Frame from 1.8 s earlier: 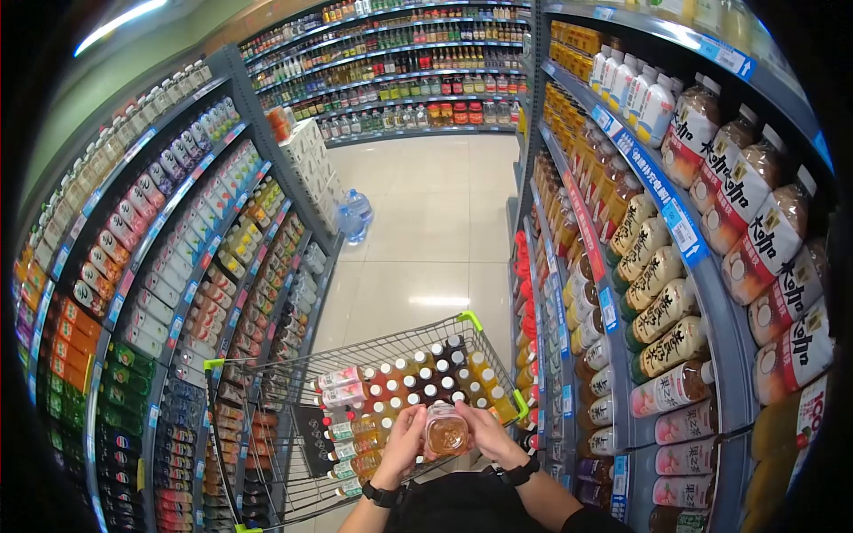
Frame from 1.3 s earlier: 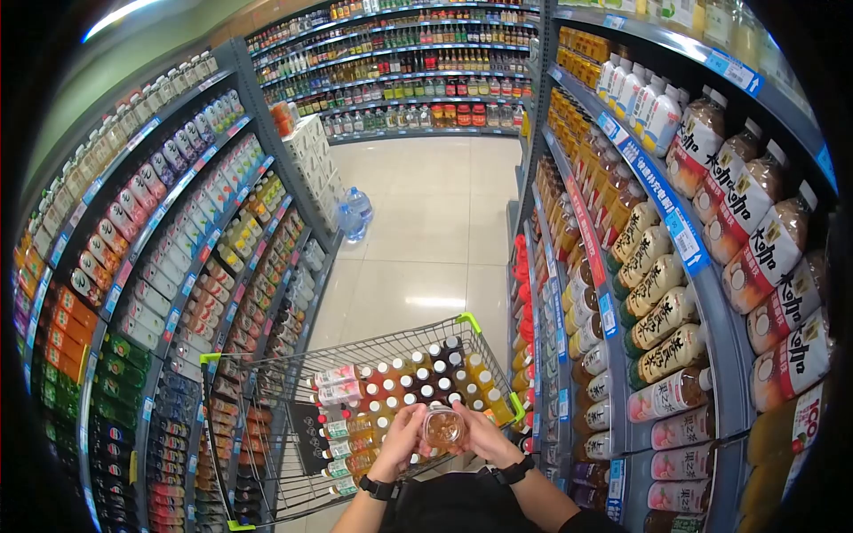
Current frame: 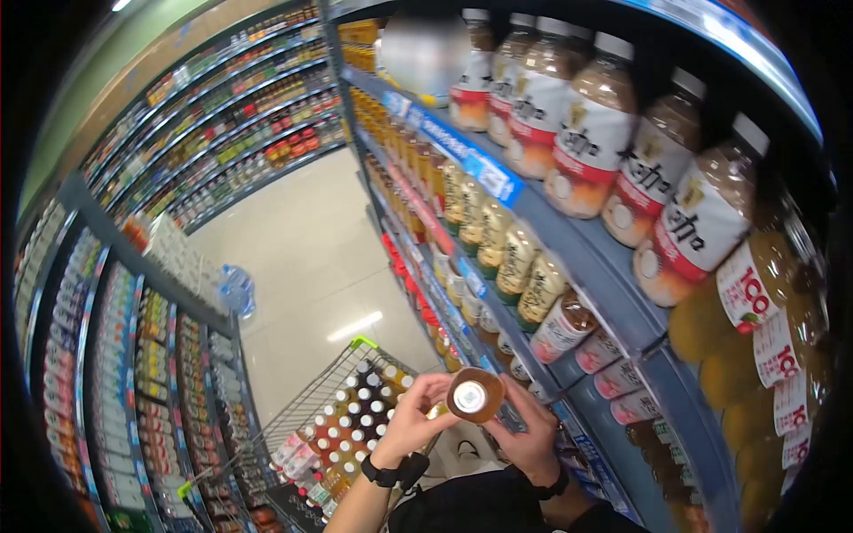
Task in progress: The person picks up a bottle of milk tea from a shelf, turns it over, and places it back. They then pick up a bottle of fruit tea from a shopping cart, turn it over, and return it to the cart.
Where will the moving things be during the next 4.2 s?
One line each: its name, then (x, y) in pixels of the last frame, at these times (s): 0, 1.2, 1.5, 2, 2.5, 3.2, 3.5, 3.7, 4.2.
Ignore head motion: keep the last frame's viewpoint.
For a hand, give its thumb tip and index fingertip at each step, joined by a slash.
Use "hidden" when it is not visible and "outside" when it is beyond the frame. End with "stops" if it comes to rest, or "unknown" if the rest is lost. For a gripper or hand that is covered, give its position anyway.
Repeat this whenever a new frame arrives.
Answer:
pink-labelled peach tea bottle: (475, 396) (585, 362) stops
pink-labelled peach tea bottle: (299, 462) (299, 462) (299, 462) (299, 462) (299, 462) (297, 463) (283, 470) (279, 479) (271, 493)
left hand: (461, 416)/(455, 379) (568, 392)/(569, 364) (505, 396)/(506, 379) (323, 487)/(324, 483) (272, 495)/(274, 492) (277, 477)/(279, 475) (266, 485)/(267, 485) (259, 498)/(259, 496) (244, 506)/(241, 499)
right hand: (484, 417)/(506, 378) (577, 394)/(610, 368) (520, 413)/(538, 392) (317, 456)/(311, 436) (293, 467)/(297, 460) (306, 447)/(311, 442) (292, 448)/(296, 445) (293, 456)/(293, 450) (293, 474)/(294, 462)

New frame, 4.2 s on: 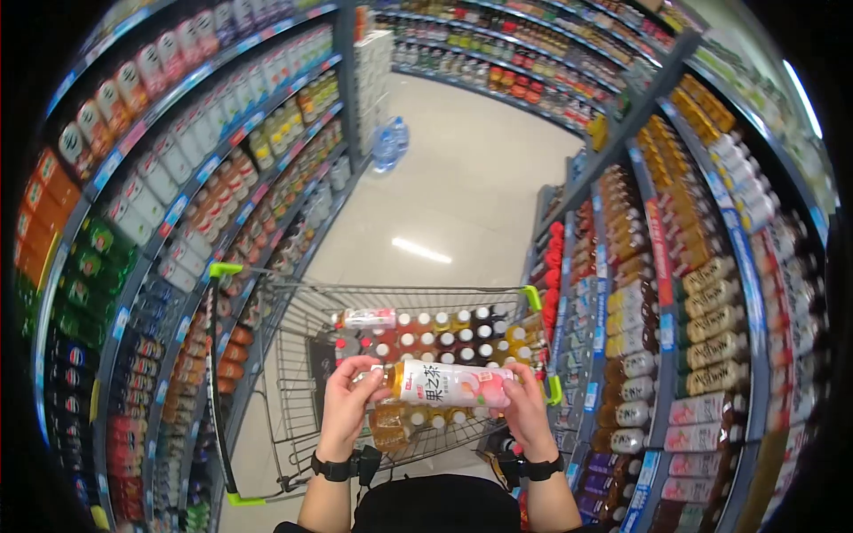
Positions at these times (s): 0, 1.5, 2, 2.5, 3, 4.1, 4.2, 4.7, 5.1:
pink-labelled peach tea bottle: (446, 384) (621, 444) (597, 450) (584, 452) (575, 447) (577, 445) (577, 445) (573, 448) (575, 459)
left hand: (378, 374)/(376, 361) (588, 436)/(587, 422) (553, 435)/(561, 418) (559, 438)/(563, 411) (544, 430)/(549, 420) (545, 423)/(560, 421) (545, 424)/(559, 422) (547, 428)/(560, 427) (557, 440)/(569, 428)
right hand: (507, 382)/(505, 368) (652, 444)/(644, 440) (632, 467)/(643, 439) (624, 456)/(611, 438) (619, 442)/(597, 436) (613, 447)/(603, 429) (614, 445)/(603, 428) (612, 442)/(596, 432) (604, 455)/(583, 443)

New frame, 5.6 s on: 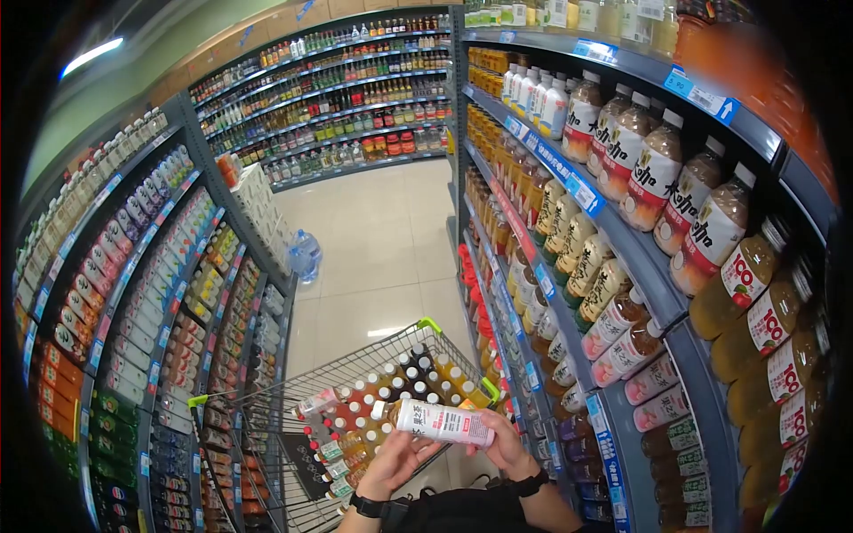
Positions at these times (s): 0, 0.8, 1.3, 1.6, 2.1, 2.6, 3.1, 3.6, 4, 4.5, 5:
pink-labelled peach tea bottle: (436, 421) (425, 434) (439, 423) (430, 432) (432, 431) (428, 432) (437, 438) (438, 432) (442, 441) (449, 443) (439, 442)
left hand: (399, 426)/(418, 415) (429, 437)/(416, 415) (441, 444)/(431, 421) (439, 446)/(435, 427) (437, 457)/(433, 424) (434, 459)/(430, 428) (437, 463)/(430, 426) (423, 440)/(415, 416) (425, 437)/(423, 423) (421, 426)/(435, 439) (420, 441)/(421, 423)
right hand: (485, 417)/(466, 415) (445, 453)/(434, 430) (447, 445)/(448, 423) (451, 443)/(449, 421) (451, 451)/(448, 418) (449, 450)/(444, 417) (448, 456)/(444, 423) (453, 437)/(453, 396) (454, 431)/(447, 413) (453, 413)/(446, 435) (444, 424)/(442, 408)

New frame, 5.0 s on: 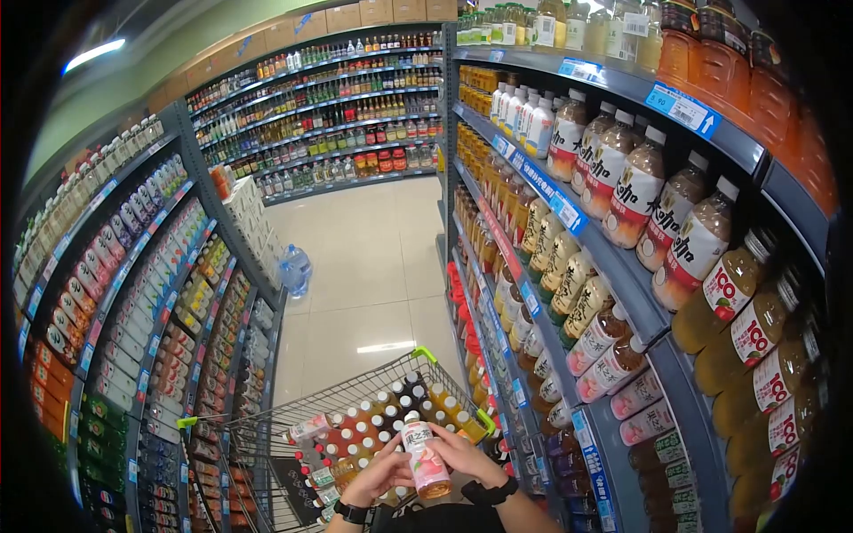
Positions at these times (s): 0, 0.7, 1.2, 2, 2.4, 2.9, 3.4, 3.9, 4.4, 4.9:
pink-labelled peach tea bottle: (424, 457) (427, 439) (559, 415) (626, 396) stops
pink-labelled peach tea bottle: (307, 429) (307, 429) (307, 429) (307, 429) (307, 429) (307, 429) (307, 429) (308, 430) (318, 442) (397, 465)
left hand: (405, 456)/(407, 438) (416, 455)/(410, 439) (538, 439)/(542, 411) (603, 416)/(610, 393) (536, 417)/(533, 392) (342, 470)/(339, 465) (283, 440)/(283, 441) (285, 432)/(287, 434) (293, 445)/(295, 444) (359, 469)/(363, 470)
right hand: (429, 439)/(427, 424) (439, 455)/(440, 428) (549, 447)/(579, 418) (619, 417)/(636, 411) (553, 444)/(564, 431) (398, 440)/(400, 427) (327, 418)/(330, 424) (323, 413)/(330, 417) (338, 427)/(336, 431) (423, 454)/(423, 445)

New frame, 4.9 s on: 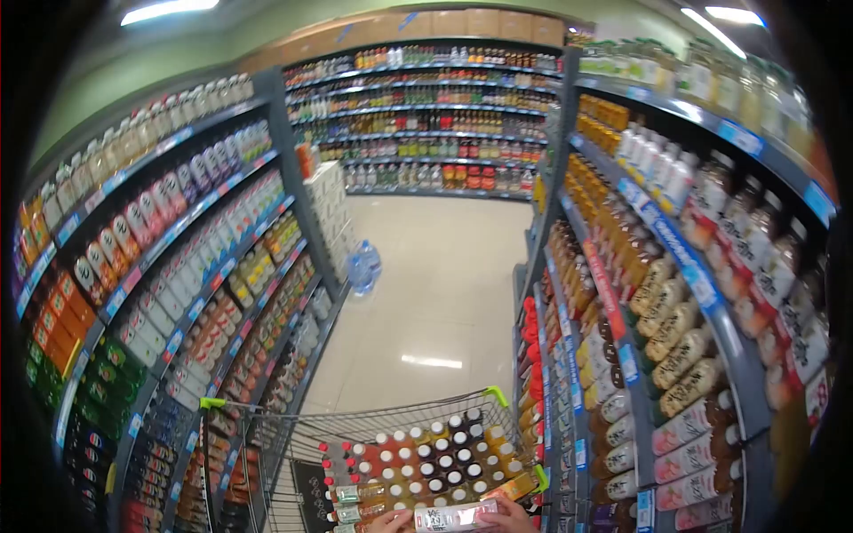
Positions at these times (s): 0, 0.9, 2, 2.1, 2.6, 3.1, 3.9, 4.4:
pink-labelled peach tea bottle: (450, 516) outside outside outside outside outside outside outside
left hand: (406, 513)/(409, 512) outside/(460, 532) outside/(414, 530) outside/(417, 532) (391, 532)/(416, 530) outside outside outside/(444, 530)
right hand: (486, 512)/(485, 501) outside/(525, 526) outside outside outside outside/(491, 527) outside/(471, 525) outside/(477, 530)

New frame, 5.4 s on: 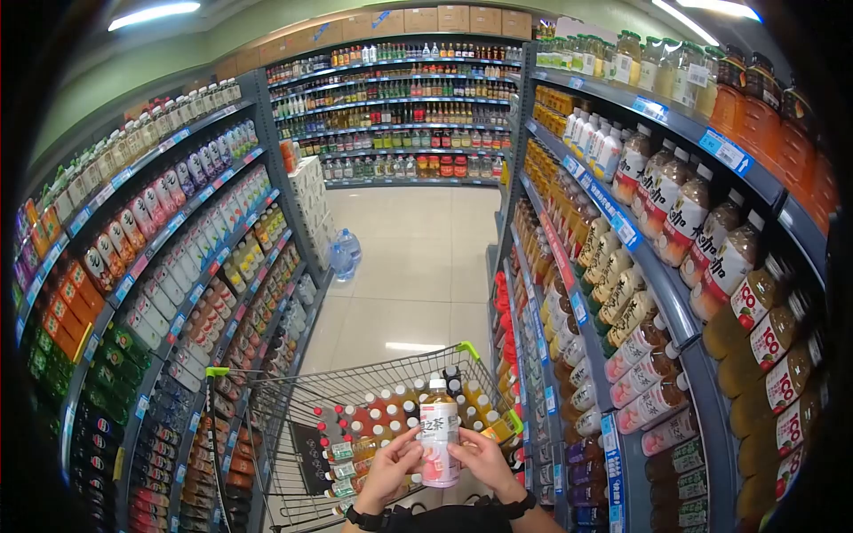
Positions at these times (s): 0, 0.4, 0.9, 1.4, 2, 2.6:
pink-labelled peach tea bottle: (439, 433) (439, 441) (441, 449) (434, 446) stops
left hand: (419, 451)/(417, 431) (422, 451)/(428, 439) (420, 442)/(425, 434) (413, 429)/(426, 441) (410, 432)/(423, 448) (425, 470)/(421, 434)
right hand: (451, 447)/(451, 429) (457, 447)/(446, 438) (457, 436)/(449, 423) (452, 426)/(436, 441) (449, 431)/(434, 443) (440, 465)/(436, 430)

